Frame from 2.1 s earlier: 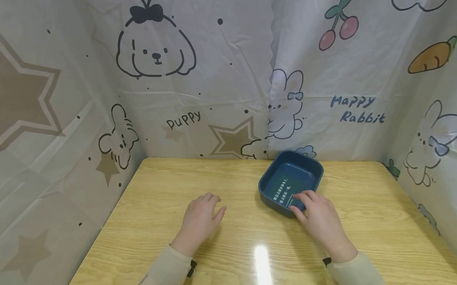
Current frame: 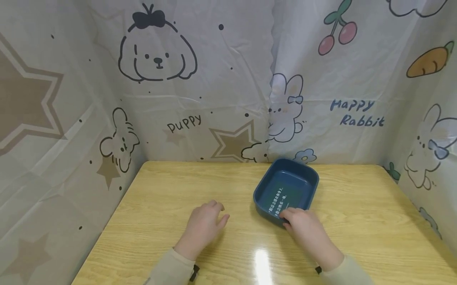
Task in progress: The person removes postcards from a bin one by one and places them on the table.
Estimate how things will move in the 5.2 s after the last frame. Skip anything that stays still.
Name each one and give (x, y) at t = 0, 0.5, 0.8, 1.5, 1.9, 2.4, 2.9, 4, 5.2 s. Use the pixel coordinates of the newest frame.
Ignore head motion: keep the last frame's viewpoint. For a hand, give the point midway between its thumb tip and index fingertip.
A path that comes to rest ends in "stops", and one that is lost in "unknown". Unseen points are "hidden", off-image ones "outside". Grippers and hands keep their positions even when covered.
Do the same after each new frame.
dark blue plastic bin: (286, 191) (282, 194) (279, 196) (276, 198) (275, 199) (270, 199) (266, 202) (266, 203) (260, 204)
green postcard with two long lines of white text: (282, 201) (278, 205) (275, 207) (274, 210) (272, 211) (268, 212) (264, 215) (264, 215) (259, 217)
left hand: (222, 211) (231, 208) (238, 201) (243, 199) (241, 201) (237, 204) (234, 209) (235, 196) (228, 201)
right hand: (275, 219) (272, 224) (271, 226) (270, 230) (268, 230) (266, 231) (263, 229) (285, 197) (276, 197)

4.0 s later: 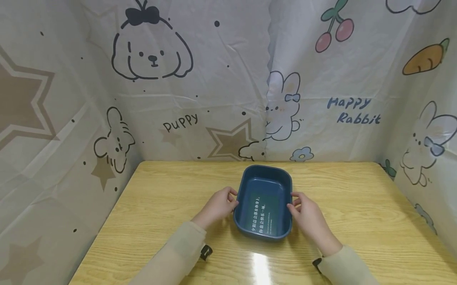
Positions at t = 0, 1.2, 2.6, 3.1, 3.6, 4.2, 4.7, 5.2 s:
dark blue plastic bin: (264, 202) (258, 204) (255, 205) (255, 206) (255, 210) (256, 214) (255, 217) (255, 220)
green postcard with two long lines of white text: (262, 215) (257, 216) (254, 218) (254, 219) (255, 224) (255, 228) (255, 231) (254, 234)
left hand: (233, 196) (226, 201) (223, 195) (224, 195) (224, 199) (223, 203) (222, 205) (222, 208)
right hand: (283, 196) (274, 195) (273, 193) (272, 194) (273, 198) (273, 201) (273, 204) (273, 207)

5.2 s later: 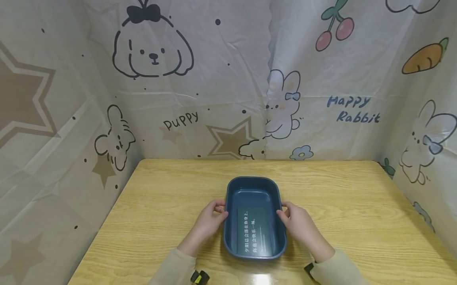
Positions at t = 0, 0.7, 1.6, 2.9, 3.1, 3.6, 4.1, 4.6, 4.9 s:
right hand: (272, 204) (272, 207) (272, 208) (273, 201) (269, 202) (252, 212) (248, 213) (252, 216) (252, 216)

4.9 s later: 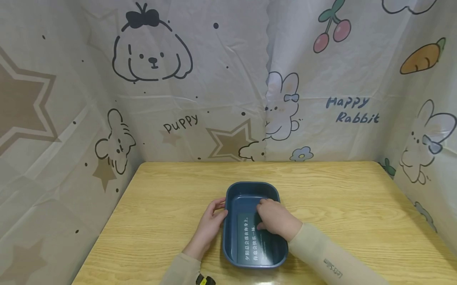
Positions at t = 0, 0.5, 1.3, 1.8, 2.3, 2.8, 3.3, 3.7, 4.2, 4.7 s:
green postcard with two long lines of white text: (255, 237) (255, 237) (262, 217) (301, 207) (304, 220) (303, 226) stops
right hand: (252, 218) (251, 214) (264, 189) (297, 181) (297, 194) (296, 200) (297, 203) stops

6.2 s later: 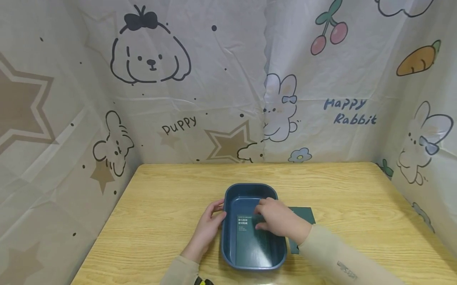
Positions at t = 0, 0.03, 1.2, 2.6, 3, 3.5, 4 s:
green postcard with small corner text and faint large characters: (253, 241) (253, 241) (254, 240) (253, 232) (261, 215) (278, 212) (296, 213)
right hand: (250, 218) (250, 219) (250, 221) (251, 204) (263, 186) (277, 183) (292, 186)

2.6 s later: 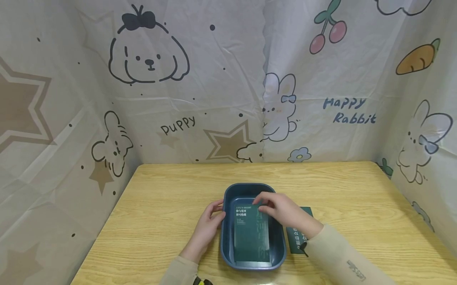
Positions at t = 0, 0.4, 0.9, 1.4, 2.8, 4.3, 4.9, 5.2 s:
green postcard with small corner text and faint large characters: (252, 232) (261, 215) (277, 212) (296, 213) (303, 227) stops
right hand: (251, 204) (262, 186) (276, 183) (291, 185) (295, 200) (296, 204) stops

